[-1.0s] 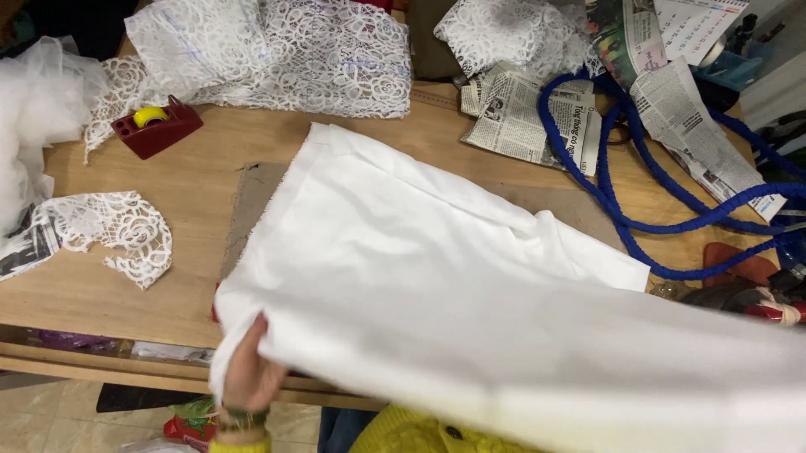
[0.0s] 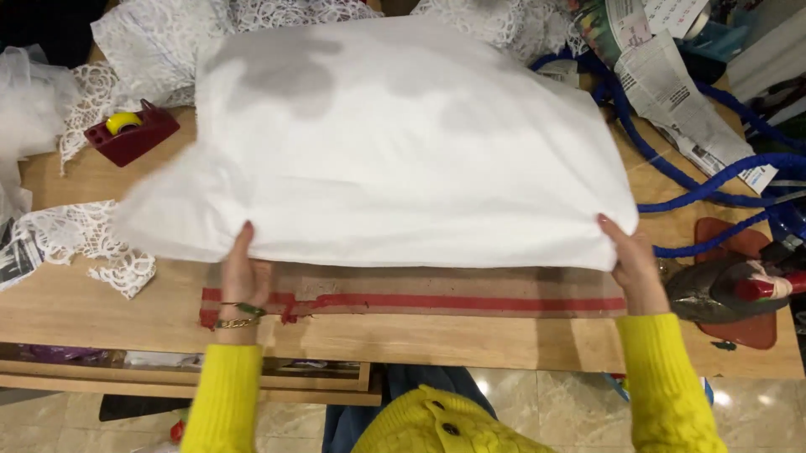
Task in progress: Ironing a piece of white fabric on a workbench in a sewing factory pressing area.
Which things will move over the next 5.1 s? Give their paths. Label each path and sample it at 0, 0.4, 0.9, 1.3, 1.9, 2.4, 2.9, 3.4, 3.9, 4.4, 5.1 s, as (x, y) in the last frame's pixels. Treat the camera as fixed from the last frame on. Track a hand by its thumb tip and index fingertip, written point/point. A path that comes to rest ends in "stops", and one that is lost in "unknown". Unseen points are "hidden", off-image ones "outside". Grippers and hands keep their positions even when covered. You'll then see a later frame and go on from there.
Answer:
white fabric piece: (403, 157) (397, 170) (392, 177) (392, 180) (388, 170) (387, 151) (399, 147) (404, 160) stops
left hand: (248, 224)/(244, 226) (261, 266)/(266, 264) (248, 291)/(221, 296) (348, 311)/(311, 300) (416, 307)/(384, 262) (219, 248)/(228, 235) (162, 185)/(157, 175) (243, 196)/(244, 182) (264, 223)/(257, 201) (176, 270)/(175, 255) (235, 229)/(227, 226)
right hand: (597, 216)/(606, 213) (582, 247)/(601, 241) (602, 260)/(609, 263) (615, 241)/(632, 215) (625, 146)/(623, 136) (681, 121)/(691, 110) (709, 156)/(721, 136) (621, 216)/(622, 209) (589, 244)/(604, 246) (617, 246)/(625, 248) (617, 232)/(616, 229)

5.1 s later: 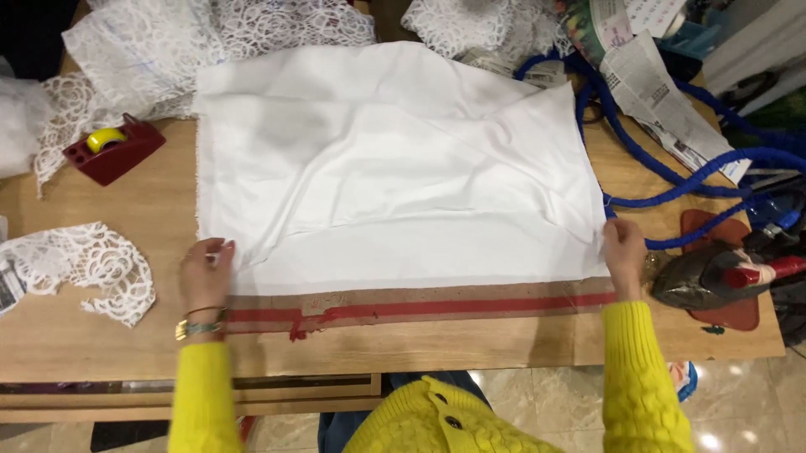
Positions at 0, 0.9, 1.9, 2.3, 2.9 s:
left hand: (233, 245)/(224, 242) (228, 240)/(222, 247) (225, 253)/(203, 253) (222, 261)/(200, 247) (298, 243)/(274, 218)
right hand: (610, 226)/(608, 223) (639, 204)/(645, 214) (632, 226)/(636, 225) (619, 235)/(630, 230) (482, 248)/(492, 221)

